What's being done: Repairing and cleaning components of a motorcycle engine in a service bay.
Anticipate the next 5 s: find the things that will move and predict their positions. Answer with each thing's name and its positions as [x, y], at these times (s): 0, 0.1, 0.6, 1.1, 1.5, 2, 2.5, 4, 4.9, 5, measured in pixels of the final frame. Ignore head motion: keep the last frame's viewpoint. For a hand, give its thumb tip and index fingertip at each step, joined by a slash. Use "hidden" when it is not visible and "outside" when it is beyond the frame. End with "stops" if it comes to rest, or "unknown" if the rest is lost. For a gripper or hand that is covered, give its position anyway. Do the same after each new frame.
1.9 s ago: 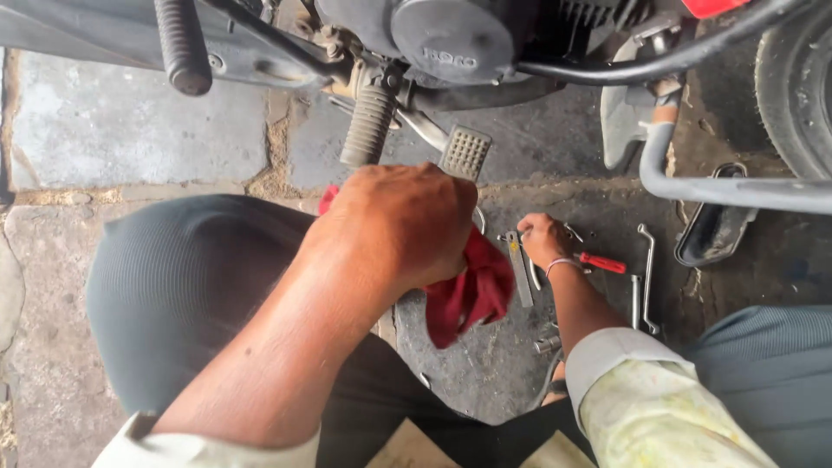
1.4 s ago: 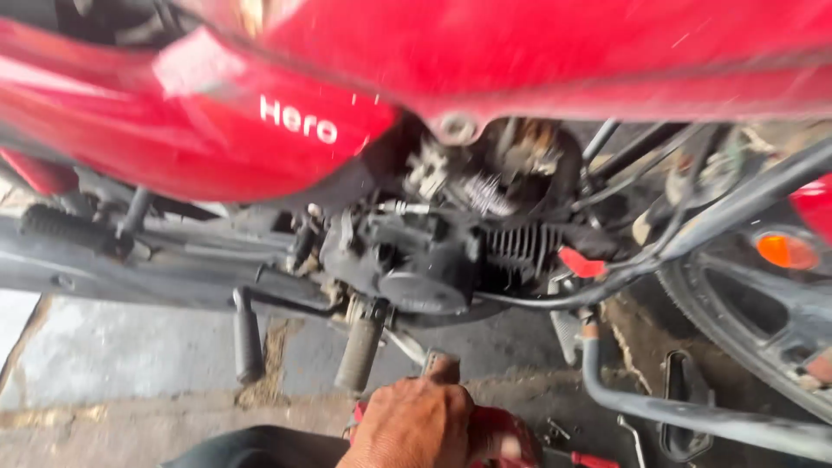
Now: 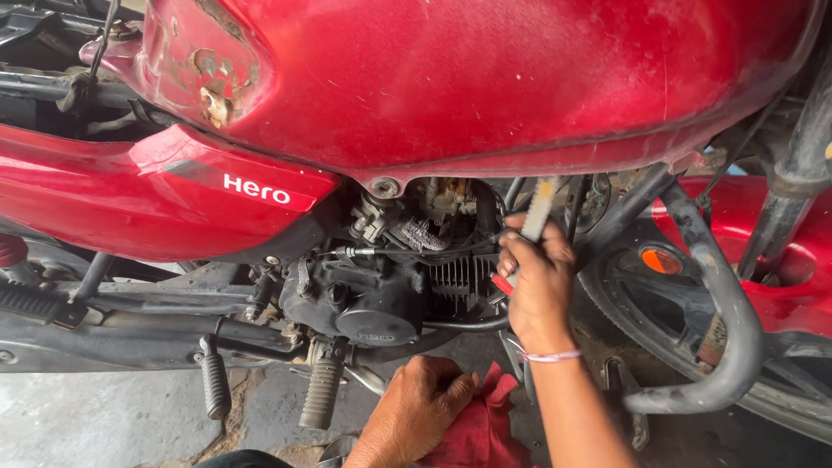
red cloth rag: [484, 426] [484, 425] [496, 429] [491, 406] [469, 384] [475, 392] [477, 388] [481, 422] [474, 424] [475, 412]
flat metal blade: [533, 224] [542, 219] [528, 227] [526, 224] [519, 226] [465, 205] [465, 194] hidden [481, 209] [481, 211]
left hand: [473, 378]/[461, 390] [475, 378]/[462, 395] [483, 387]/[470, 402] [475, 377]/[463, 387] [464, 370]/[443, 386] [472, 373]/[447, 389] [470, 377]/[450, 387] [478, 385]/[452, 390] [469, 400]/[443, 393] [476, 393]/[446, 401]
right hand: [510, 237]/[514, 225] [494, 236]/[495, 223] [487, 226]/[492, 216] [528, 211]/[499, 210] [505, 246]/[516, 212] [464, 214]/[465, 193] [469, 214]/[466, 199] [482, 212]/[486, 222] [483, 223]/[480, 217] [483, 203]/[487, 212]

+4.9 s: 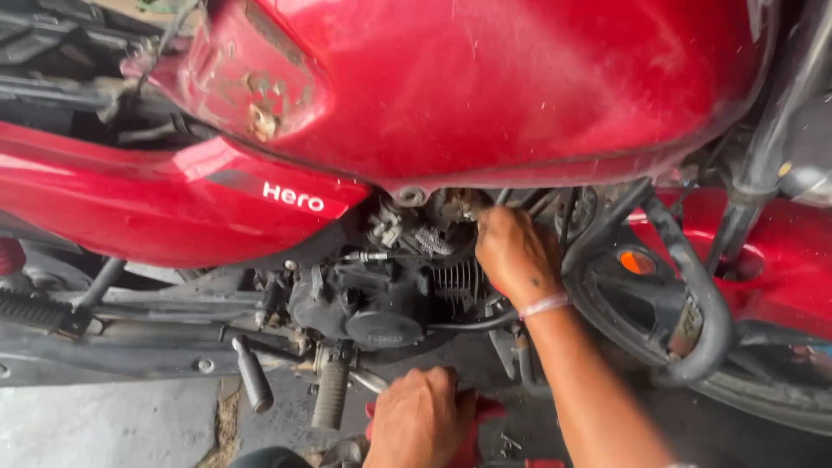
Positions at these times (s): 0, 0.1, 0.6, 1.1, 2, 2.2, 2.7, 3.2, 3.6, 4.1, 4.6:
red cloth rag: [478, 419] [480, 407] [468, 433] [473, 418] [472, 418] [476, 427] [471, 419] [475, 420] [476, 418] [469, 427] [466, 423]
flat metal blade: [484, 205] [483, 207] [481, 216] [471, 210] [483, 253] [481, 237] [484, 208] [492, 216] stops
left hand: [473, 395]/[447, 389] [480, 389]/[451, 397] [474, 387]/[446, 374] [472, 378]/[447, 390] [473, 375]/[449, 382] [478, 379]/[453, 384] [473, 379]/[446, 387] [475, 378]/[446, 397] [476, 382]/[447, 394] [470, 380]/[443, 384] [470, 378]/[443, 386]
right hand: [484, 219]/[480, 213] [484, 199]/[487, 208] [490, 209]/[483, 200] [471, 201]/[472, 179] [473, 223]/[472, 204] [482, 192]/[481, 171] [489, 212]/[484, 189] [498, 218]/[490, 198] [489, 211]/[485, 193] [493, 223]/[485, 193] [496, 219]/[493, 208]

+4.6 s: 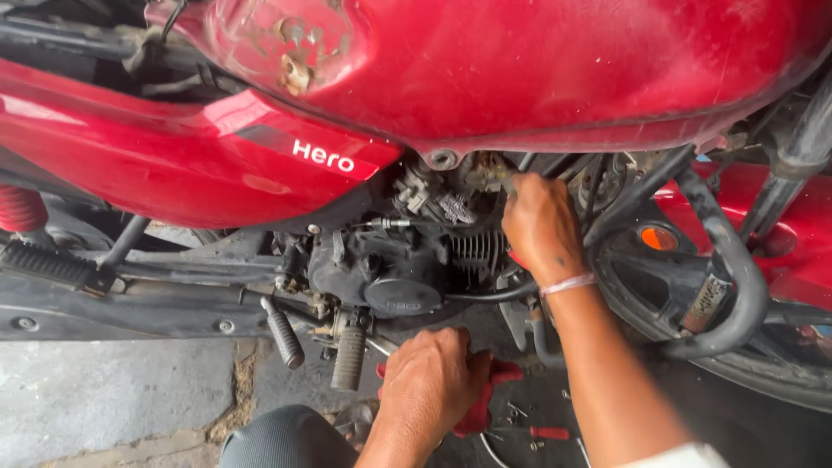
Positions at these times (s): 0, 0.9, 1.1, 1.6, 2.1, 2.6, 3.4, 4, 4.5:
red cloth rag: [484, 396] [486, 393] [483, 399] [482, 396] [484, 385] [480, 389] [439, 283] [511, 235] [479, 261]
flat metal blade: [510, 186] [516, 172] [513, 179] [498, 180] [501, 178] [503, 176] outside hidden hidden
left hand: [488, 353]/[460, 360] [489, 357]/[464, 358] [484, 354]/[461, 356] [484, 352]/[460, 353] [484, 343]/[460, 352] [481, 342]/[456, 350] [422, 237]/[422, 270] [469, 224]/[474, 247] [432, 253]/[438, 255]
right hand: [516, 194]/[512, 183] [525, 181]/[520, 175] [524, 188]/[517, 172] [496, 192]/[493, 185] [494, 170]/[495, 171] [509, 177]/[509, 163] [539, 467]/outside [501, 405]/[499, 386] [505, 369]/[502, 372]

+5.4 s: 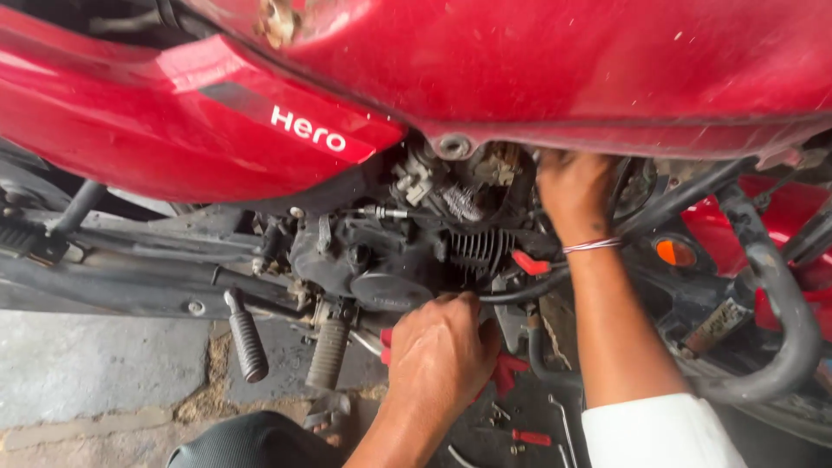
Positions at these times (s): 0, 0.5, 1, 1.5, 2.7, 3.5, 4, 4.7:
red cloth rag: [503, 368] [510, 384] [505, 385] [504, 379] [510, 406] [505, 403] [508, 391] [499, 392]
left hand: [486, 321]/[473, 322] [496, 335]/[477, 329] [494, 338]/[474, 336] [493, 325]/[475, 327] [506, 343]/[485, 343] [500, 341]/[477, 340] [505, 330]/[482, 331] [499, 330]/[477, 329]
right hand: [534, 137]/[547, 112] [521, 129]/[524, 115] [525, 134]/[539, 121] [528, 156]/[521, 148] [539, 167]/[542, 165] [540, 164]/[548, 154] [526, 138]/[529, 130] [541, 145]/[542, 139]

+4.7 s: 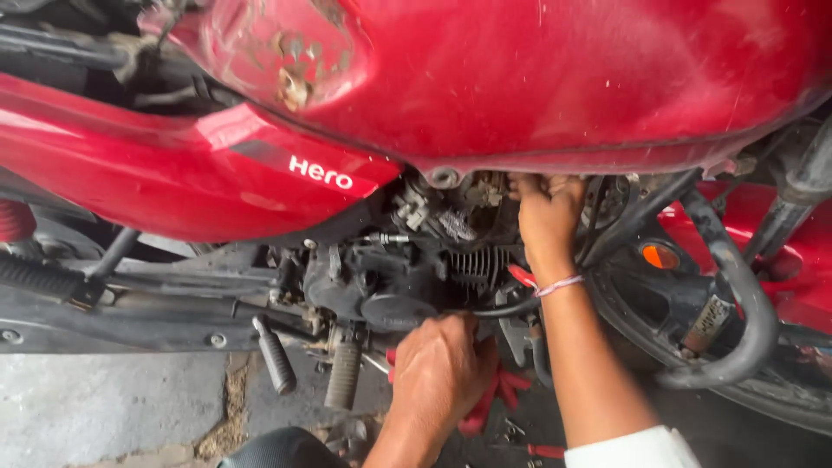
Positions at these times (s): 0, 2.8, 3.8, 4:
red cloth rag: [494, 396] hidden [501, 422] [507, 433]
right hand: [520, 169]/[521, 164] [497, 196]/[503, 195] [504, 173]/[508, 166] [512, 181]/[514, 168]

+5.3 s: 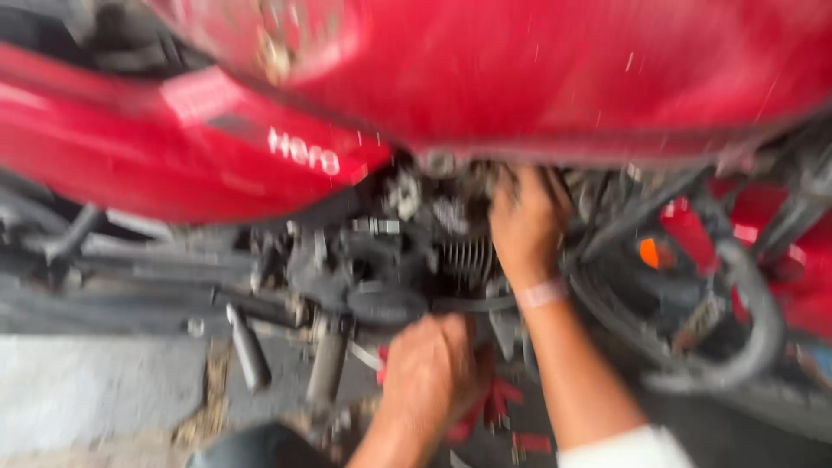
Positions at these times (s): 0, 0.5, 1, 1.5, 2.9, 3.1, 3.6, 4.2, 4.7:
red cloth rag: [491, 403] [491, 397] [488, 393] [489, 407] [483, 425] [491, 424] [484, 429] [475, 423] [473, 423]
left hand: [482, 343]/[462, 343] [484, 349]/[461, 348] [483, 350]/[460, 350] [484, 346]/[462, 342] [483, 361]/[457, 360] [486, 368]/[461, 356] [489, 373]/[460, 365] [483, 365]/[453, 356] [482, 361]/[454, 351]
right hand: [497, 181]/[496, 185] [493, 189]/[487, 173] [492, 176]/[487, 161] [501, 169]/[482, 151] [509, 183]/[503, 180] [472, 186]/[474, 187] [466, 174]/[467, 176] [511, 171]/[506, 163] [501, 157]/[507, 152]

